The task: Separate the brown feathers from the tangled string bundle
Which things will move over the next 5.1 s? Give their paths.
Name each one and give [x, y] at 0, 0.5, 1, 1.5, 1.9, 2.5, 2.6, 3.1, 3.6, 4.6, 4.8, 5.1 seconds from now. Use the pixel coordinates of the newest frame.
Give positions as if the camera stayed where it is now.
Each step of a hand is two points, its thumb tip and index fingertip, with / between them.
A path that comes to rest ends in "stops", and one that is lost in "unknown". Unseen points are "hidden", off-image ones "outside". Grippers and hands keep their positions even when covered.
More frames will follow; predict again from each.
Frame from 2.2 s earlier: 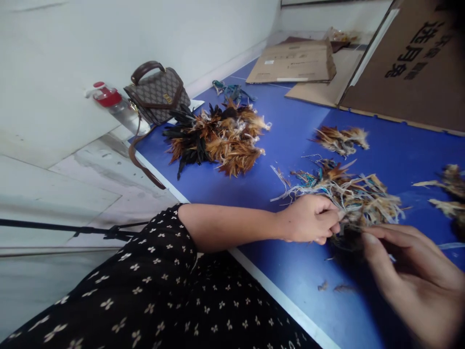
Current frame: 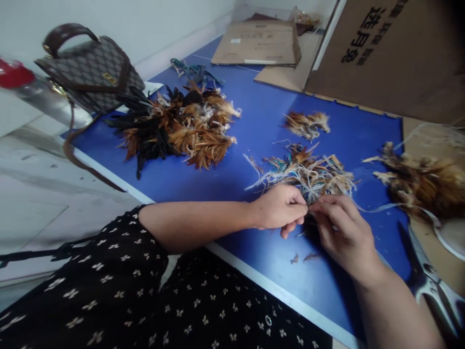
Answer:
small bunch of brown feathers: [306, 208] [306, 215] [309, 202] [311, 206] [312, 213] [314, 209] [314, 208] [313, 203] [309, 200] [321, 214] [322, 214] [312, 208]
left hand: [306, 212]/[304, 212] [314, 218]/[302, 213] [322, 202]/[309, 203] [313, 208]/[306, 210] [318, 220]/[309, 214] [337, 213]/[310, 209] [335, 210]/[310, 207] [316, 207]/[308, 201] [313, 205]/[304, 205] [337, 220]/[316, 213] [338, 220]/[315, 213] [332, 208]/[311, 205]
right hand: [316, 214]/[309, 211] [326, 219]/[308, 215] [330, 209]/[331, 204] [316, 211]/[317, 208] [315, 214]/[318, 215] [334, 207]/[338, 212] [338, 206]/[342, 210] [315, 212]/[320, 205] [319, 213]/[329, 207] [325, 212]/[327, 216] [337, 208]/[337, 215] [339, 206]/[344, 209]

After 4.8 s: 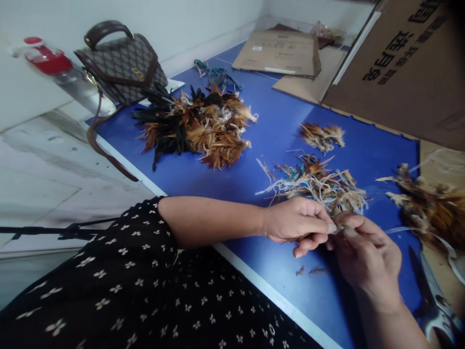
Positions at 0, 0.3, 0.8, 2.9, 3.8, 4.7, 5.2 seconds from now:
tangled bundle of string and feathers: [322, 191] [322, 191] [322, 191] [322, 191] [317, 202] [316, 194] [317, 195]
small bunch of brown feathers: [334, 229] [324, 221] [330, 220] [334, 229] [308, 175] [309, 185] [312, 186]
left hand: [351, 236]/[327, 226] [345, 224]/[323, 218] [339, 223]/[322, 222] [344, 235]/[329, 228] [314, 177]/[315, 185] [342, 191]/[319, 195] [323, 190]/[319, 191]
right hand: [350, 225]/[349, 231] [352, 223]/[356, 226] [337, 221]/[337, 224] unknown

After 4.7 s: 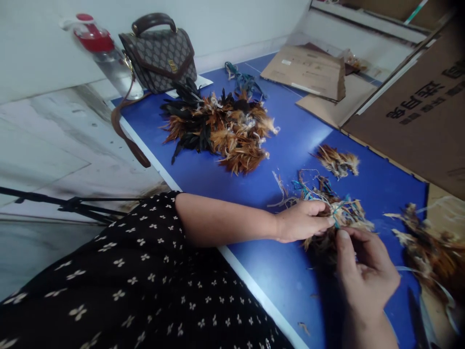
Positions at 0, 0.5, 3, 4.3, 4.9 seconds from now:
small bunch of brown feathers: [325, 211] [325, 211] [326, 227] [328, 236] [321, 244]
left hand: [361, 226]/[333, 222] [336, 217]/[332, 217] [330, 237]/[323, 232] [351, 247]/[334, 236] [351, 258]/[332, 244]
right hand: [338, 233]/[338, 234] [339, 235]/[336, 240] [334, 232]/[340, 231] [339, 237]/[346, 240] [342, 249]/[346, 249]

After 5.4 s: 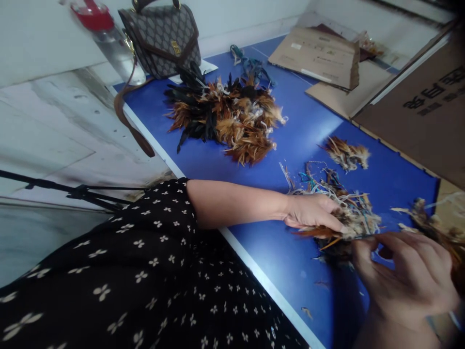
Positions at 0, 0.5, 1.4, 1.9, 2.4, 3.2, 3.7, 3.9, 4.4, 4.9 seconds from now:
tangled bundle of string and feathers: [340, 215] [348, 228] [336, 211] [338, 209] [341, 218] [324, 204] [337, 213] [340, 220] [335, 215] [338, 222]
small bunch of brown feathers: [331, 229] [336, 222] [333, 232] [338, 233] [358, 262] [351, 240] [332, 198] [331, 202] [326, 199] [324, 196]
left hand: [357, 246]/[344, 230] [362, 232]/[349, 221] [368, 233]/[337, 230] [347, 235]/[337, 241] [353, 270]/[347, 274] [369, 259]/[333, 252] [344, 204]/[338, 216] [361, 208]/[332, 214] [366, 195]/[326, 209] [335, 195]/[328, 208]
right hand: [361, 241]/[372, 246] [386, 243]/[395, 254] [348, 227]/[351, 221] [346, 238]/[349, 220] [388, 214]/[382, 207] [318, 168]/[320, 169] [352, 160]/[355, 164] [363, 188]/[383, 183] [346, 210]/[354, 219] [357, 198]/[358, 193]

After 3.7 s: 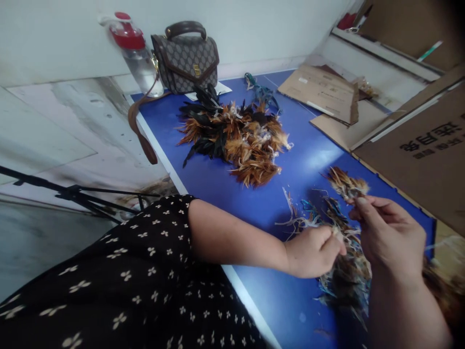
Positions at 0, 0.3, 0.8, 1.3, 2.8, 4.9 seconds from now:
tangled bundle of string and feathers: [340, 250] [343, 259] [338, 254] [340, 260] [347, 269] [346, 266]
small bunch of brown feathers: [335, 234] [334, 238] [329, 235] [326, 229] [336, 239] [330, 235]
left hand: [347, 242]/[341, 254] [365, 249]/[335, 251] [371, 239]/[329, 244] [337, 229]/[330, 243] [374, 253]/[350, 262] [359, 262]/[344, 264]
right hand: [355, 197]/[357, 199] [368, 229]/[386, 225] [350, 249]/[358, 260] [360, 235]/[359, 230] [362, 242]/[364, 243] [343, 239]/[340, 237]

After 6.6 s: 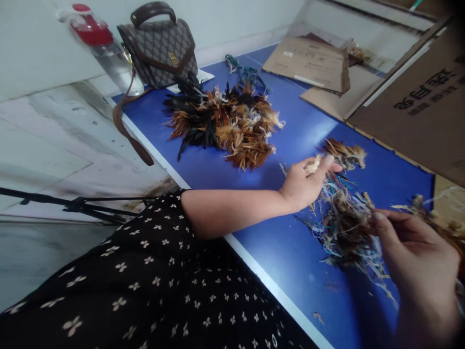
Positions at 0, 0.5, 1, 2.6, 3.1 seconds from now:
tangled bundle of string and feathers: [345, 225] [351, 224] [350, 225] [354, 221] [353, 215]
small bunch of brown feathers: [313, 167] [317, 172] hidden [325, 196] [332, 206]
left hand: [338, 158]/[341, 170] [348, 159]/[345, 178] unknown
right hand: [372, 217]/[373, 213] [348, 262]/[340, 255] [370, 239]/[370, 232] [363, 234]/[355, 234] [349, 237]/[338, 237]

